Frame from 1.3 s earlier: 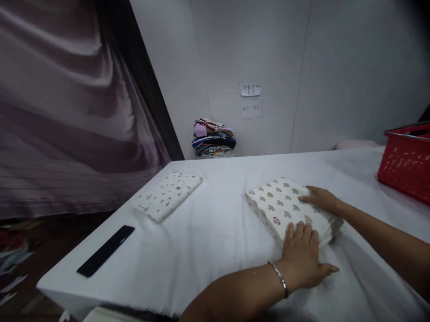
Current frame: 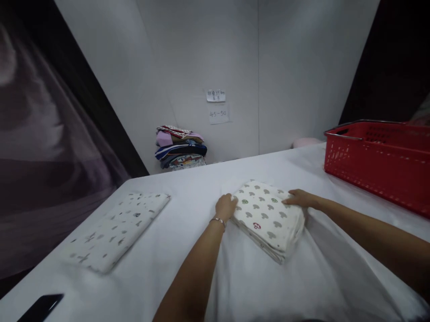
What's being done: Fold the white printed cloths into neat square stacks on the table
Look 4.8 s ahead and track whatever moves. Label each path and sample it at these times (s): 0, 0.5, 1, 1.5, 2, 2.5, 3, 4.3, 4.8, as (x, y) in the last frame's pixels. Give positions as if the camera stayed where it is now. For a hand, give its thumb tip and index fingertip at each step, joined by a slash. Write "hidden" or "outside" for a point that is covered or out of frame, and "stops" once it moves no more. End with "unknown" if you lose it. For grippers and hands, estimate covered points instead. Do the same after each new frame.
white cloth with gray fan print: (266, 216) (255, 207) (249, 206) (251, 206) (251, 206) (249, 205) (250, 205) stops
left hand: (235, 200)/(232, 200) (234, 200)/(231, 195) (276, 206)/(273, 204) (277, 202)/(277, 206) (284, 204)/(277, 198) (281, 201)/(276, 200) (283, 197)/(277, 193) (283, 208)/(277, 208) (279, 207)/(278, 209)
right hand: (283, 201)/(285, 195) (283, 180)/(283, 186) (281, 200)/(284, 204) (282, 199)/(285, 202) (288, 192)/(285, 190) (283, 190)/(278, 189) (283, 188)/(282, 190) (285, 191)/(282, 191) (285, 191)/(280, 190)

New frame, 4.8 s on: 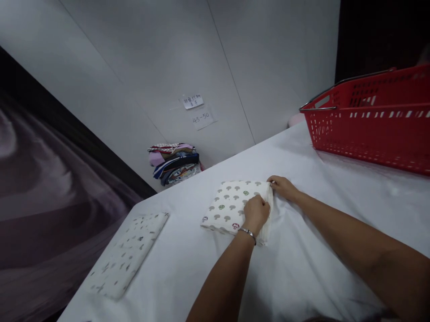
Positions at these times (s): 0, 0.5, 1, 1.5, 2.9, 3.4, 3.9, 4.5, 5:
white cloth with gray fan print: (239, 206) (241, 207) (242, 207) (243, 209) (251, 216) (254, 222) (258, 229) (259, 229) (247, 224)
left hand: (264, 203)/(264, 206) (268, 203)/(267, 206) (263, 215)/(263, 207) (263, 219)/(257, 210) (243, 245)/(232, 229) unknown
right hand: (270, 184)/(266, 184) (272, 185)/(266, 184) (269, 184)/(262, 180) (256, 202)/(253, 193) (255, 198)/(263, 193) unknown

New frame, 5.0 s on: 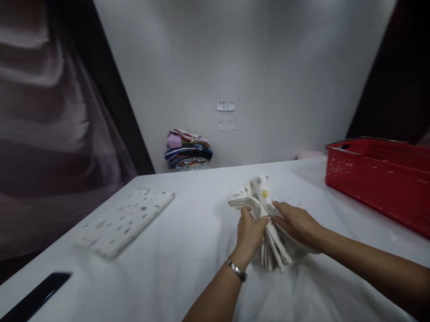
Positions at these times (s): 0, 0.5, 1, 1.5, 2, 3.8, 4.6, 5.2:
white cloth with gray fan print: (267, 222) (288, 208) (374, 147) (415, 149) hidden hidden hidden hidden
white cloth with small scattered motifs: (126, 220) (126, 220) hidden hidden hidden (231, 229) (247, 224) (245, 229)
left hand: (268, 218)/(254, 209) (294, 206)/(279, 201) (291, 231)/(289, 231) (285, 237)/(286, 240) (287, 236)/(288, 240) (231, 222)/(227, 220) (241, 219)/(240, 224) (236, 221)/(234, 225)
right hand: (274, 217)/(269, 205) (292, 231)/(288, 202) (392, 155)/(379, 135) (427, 151)/(423, 141) (403, 138)/(403, 143) (255, 218)/(252, 212) (235, 235)/(233, 228) (252, 224)/(253, 229)

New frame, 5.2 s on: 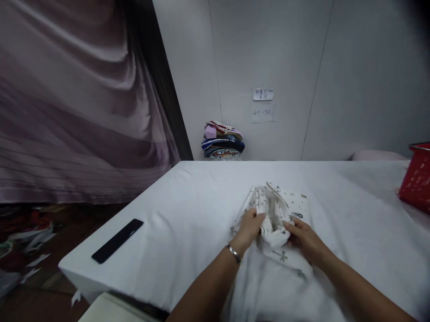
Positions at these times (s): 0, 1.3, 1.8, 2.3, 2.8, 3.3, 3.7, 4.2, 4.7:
white cloth with small scattered motifs: (275, 224) (296, 256) (298, 248) (271, 221) (266, 220) (266, 225) (268, 225) (278, 235) (272, 246)
left hand: (266, 214)/(264, 218) (198, 183)/(194, 182) (267, 305)/(270, 281) unknown

